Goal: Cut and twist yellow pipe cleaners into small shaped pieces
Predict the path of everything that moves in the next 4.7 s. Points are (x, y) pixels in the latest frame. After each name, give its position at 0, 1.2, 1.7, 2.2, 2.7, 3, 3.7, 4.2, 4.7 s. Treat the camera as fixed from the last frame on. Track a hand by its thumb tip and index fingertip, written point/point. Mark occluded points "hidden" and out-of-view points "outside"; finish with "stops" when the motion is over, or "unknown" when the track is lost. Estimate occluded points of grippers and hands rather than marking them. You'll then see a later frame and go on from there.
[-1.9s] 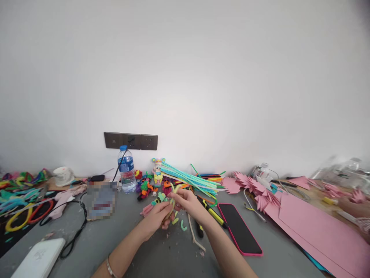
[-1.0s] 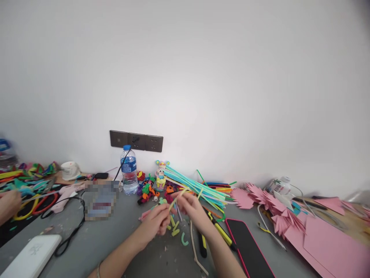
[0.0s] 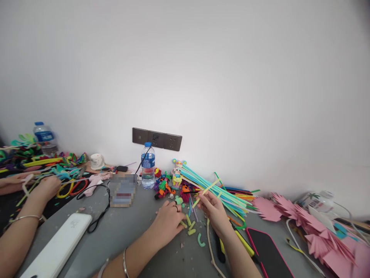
yellow pipe cleaner: (207, 189) (209, 202) (207, 203) (208, 206) (208, 207) (210, 207) (214, 209) (221, 205) (209, 205)
short twisted yellow pipe cleaner piece: (180, 208) (184, 203) (183, 202) (183, 201) (184, 204) (187, 204) (187, 208) (190, 220) (196, 224)
left hand: (184, 225)/(185, 224) (187, 205)/(186, 204) (187, 203)/(187, 204) (185, 202)/(184, 196) (187, 205)/(186, 204) (185, 202)/(185, 203) (191, 207)/(180, 201) (192, 218)/(186, 217) (191, 203)/(187, 211)
right hand: (200, 194)/(200, 197) (191, 200)/(197, 203) (192, 201)/(195, 202) (191, 201)/(195, 203) (189, 203)/(193, 205) (190, 205)/(192, 204) (193, 210)/(192, 216) (198, 206)/(200, 210) (192, 207)/(193, 207)

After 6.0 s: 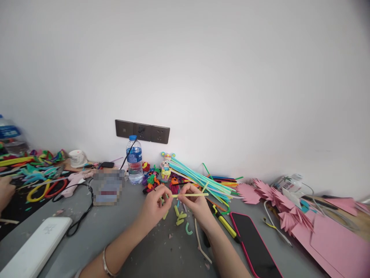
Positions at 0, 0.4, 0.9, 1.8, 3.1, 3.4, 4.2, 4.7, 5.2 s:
yellow pipe cleaner: (190, 195) (185, 203) (182, 203) (177, 191) (185, 192) (184, 200) (179, 200) (182, 196) (181, 195)
left hand: (173, 197)/(171, 203) (172, 192)/(170, 195) (170, 191)/(169, 187) (180, 205)/(172, 200) (175, 203)/(174, 205) (176, 194)/(178, 199) (172, 191)/(174, 195) (181, 203)/(179, 215) (177, 203)/(175, 208)
right hand: (178, 195)/(182, 195) (177, 196)/(178, 197) (175, 199)/(173, 200) (175, 203)/(174, 201) (176, 196)/(176, 200) (178, 196)/(177, 200) (176, 198)/(173, 200) (180, 198)/(181, 200) (177, 198)/(179, 198)

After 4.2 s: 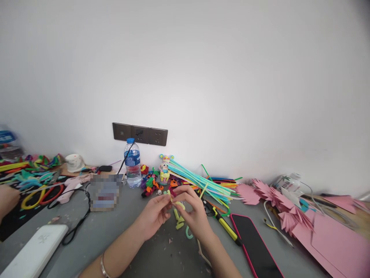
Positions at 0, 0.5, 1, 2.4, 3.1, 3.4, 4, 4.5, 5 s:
yellow pipe cleaner: (179, 204) (181, 200) (180, 198) (176, 200) (177, 215) (176, 209) (174, 200) stops
left hand: (171, 194)/(173, 199) (180, 207)/(179, 219) (176, 206)/(174, 212) (175, 198)/(175, 206) (182, 218)/(179, 228) (180, 212)/(179, 220) (173, 203)/(171, 217) (170, 204)/(166, 214) (172, 202)/(174, 209)
right hand: (175, 202)/(172, 204) (179, 201)/(180, 204) (176, 201)/(178, 202) (178, 200)/(176, 203) (176, 206)/(177, 210) (175, 201)/(177, 208) (178, 196)/(176, 198) (175, 199)/(176, 202) (179, 198)/(178, 203)

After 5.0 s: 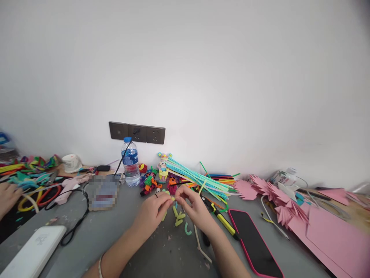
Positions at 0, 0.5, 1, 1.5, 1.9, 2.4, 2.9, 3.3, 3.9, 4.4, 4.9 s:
yellow pipe cleaner: (172, 198) (170, 195) (168, 194) (168, 195) (169, 195) (171, 200) (171, 198) (171, 197) (171, 199) (174, 203) (179, 210)
left hand: (171, 200)/(172, 207) (169, 197)/(169, 209) (167, 196)/(170, 202) (167, 197)/(171, 202) (167, 198)/(170, 202) (168, 201)/(173, 205) (168, 201)/(172, 204) (168, 201)/(172, 202) (168, 202)/(172, 202) (170, 204)/(172, 208) (172, 211)/(170, 211)
right hand: (177, 196)/(176, 201) (178, 191)/(179, 193) (172, 197)/(167, 193) (171, 197)/(169, 196) (172, 198)/(170, 194) (173, 199)/(172, 199) (174, 198)/(172, 200) (174, 197)/(174, 200) (174, 198)/(174, 202) (175, 201)/(175, 204) (181, 206)/(182, 209)

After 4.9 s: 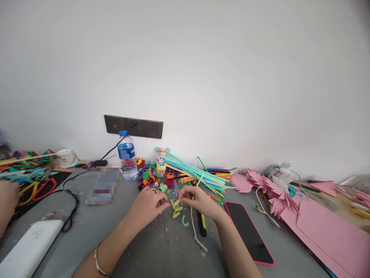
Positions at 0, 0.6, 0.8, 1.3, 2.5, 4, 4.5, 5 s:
yellow pipe cleaner: (176, 202) (164, 211) (163, 211) (164, 210) (164, 210) (167, 190) stops
yellow pipe cleaner: (199, 181) (199, 181) (199, 181) (194, 191) (201, 177) (196, 183) (189, 190) (191, 194)
left hand: (169, 203)/(167, 204) (161, 192)/(159, 199) (159, 190)/(158, 196) (146, 177)/(145, 186) (162, 187)/(163, 197) (166, 198)/(167, 201) (167, 192)/(166, 192) (167, 192)/(166, 194)
right hand: (178, 199)/(179, 202) (166, 208)/(167, 210) (167, 206)/(166, 209) (197, 181)/(196, 185) (196, 179)/(200, 187) (176, 184)/(177, 188) (171, 188)/(175, 192) (171, 190)/(175, 194)

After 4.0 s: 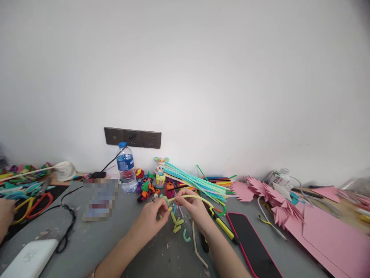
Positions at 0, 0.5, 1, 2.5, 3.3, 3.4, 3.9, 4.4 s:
yellow pipe cleaner: (168, 202) (167, 203) (169, 205) (171, 209) (172, 211) (172, 211) (176, 223) (171, 226)
yellow pipe cleaner: (194, 196) (186, 203) (187, 207) (193, 202) (194, 202) (194, 202) (193, 204) (196, 204)
left hand: (166, 211)/(167, 214) (168, 204)/(166, 204) (168, 204)/(166, 207) (169, 209)/(168, 210) (169, 211)/(167, 213) (169, 210)/(167, 213) (173, 217)/(171, 220) (174, 216)/(170, 216)
right hand: (176, 196)/(178, 200) (172, 200)/(176, 204) (172, 202)/(175, 206) (175, 209)/(176, 213) (176, 208)/(177, 212) (177, 209)/(177, 212) (179, 223)/(178, 223) (177, 203)/(180, 204)

